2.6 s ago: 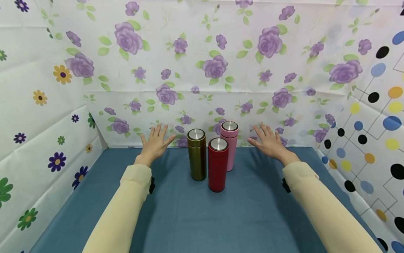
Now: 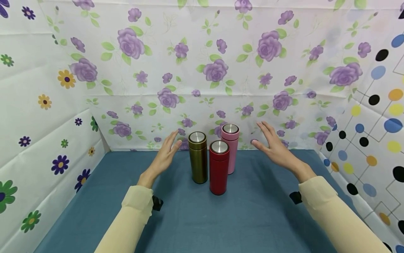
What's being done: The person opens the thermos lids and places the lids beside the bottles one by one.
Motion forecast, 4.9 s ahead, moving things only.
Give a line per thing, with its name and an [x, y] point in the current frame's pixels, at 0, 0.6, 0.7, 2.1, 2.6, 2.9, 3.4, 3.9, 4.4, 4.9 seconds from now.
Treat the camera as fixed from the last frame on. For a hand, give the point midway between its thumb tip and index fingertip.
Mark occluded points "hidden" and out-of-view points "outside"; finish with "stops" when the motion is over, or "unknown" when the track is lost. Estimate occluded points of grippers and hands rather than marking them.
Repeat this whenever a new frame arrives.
left hand: [178, 135] [182, 138] [183, 138] [190, 144] [194, 147] [195, 148] [196, 148] [198, 149] [197, 149] [195, 147]
right hand: [251, 131] [247, 133] [247, 134] [243, 142] [237, 143] [233, 144] [225, 147] [219, 148] stops

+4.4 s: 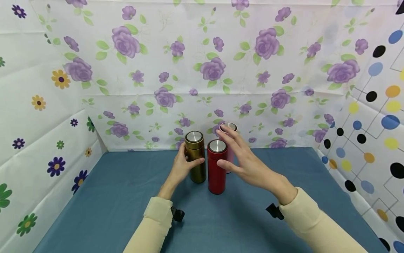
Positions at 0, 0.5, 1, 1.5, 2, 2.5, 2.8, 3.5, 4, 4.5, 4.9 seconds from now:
gold thermos bottle: [196, 164] [194, 163] [192, 164] [191, 165] [191, 167] [194, 171] [197, 172] [207, 175] [212, 176] [219, 178] [221, 178]
gold thermos lid with silver top: [194, 139] [191, 137] [190, 138] [189, 139] [191, 139] [195, 140] [198, 141] [208, 143] [213, 144] [221, 144] [223, 144]
left hand: [195, 148] [193, 147] [192, 147] [190, 148] [191, 149] [195, 152] [198, 153] [208, 155] [213, 156] [220, 156] [222, 156]
right hand: [215, 147] [213, 147] [210, 147] [208, 145] [205, 144] [206, 143] [208, 143] [213, 141] [214, 143] [218, 143] [216, 147]

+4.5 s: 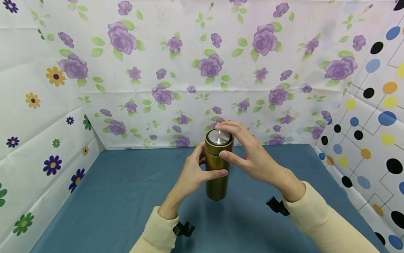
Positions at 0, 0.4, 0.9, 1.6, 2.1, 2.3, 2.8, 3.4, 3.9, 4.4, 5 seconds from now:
left hand: [218, 154] [221, 154] [220, 155] [222, 159] [223, 160] [221, 158] [222, 160] [222, 163] stops

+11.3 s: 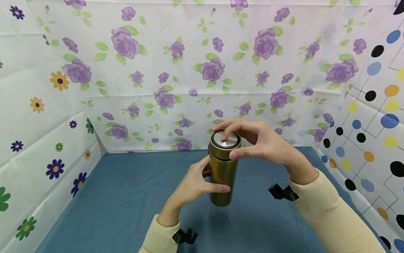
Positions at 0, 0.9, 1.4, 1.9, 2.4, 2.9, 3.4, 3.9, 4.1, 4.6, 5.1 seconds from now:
right hand: [223, 147] [222, 145] [221, 141] [218, 141] [221, 141] [217, 143] [219, 144] [218, 142] [218, 142] [220, 141] [215, 142]

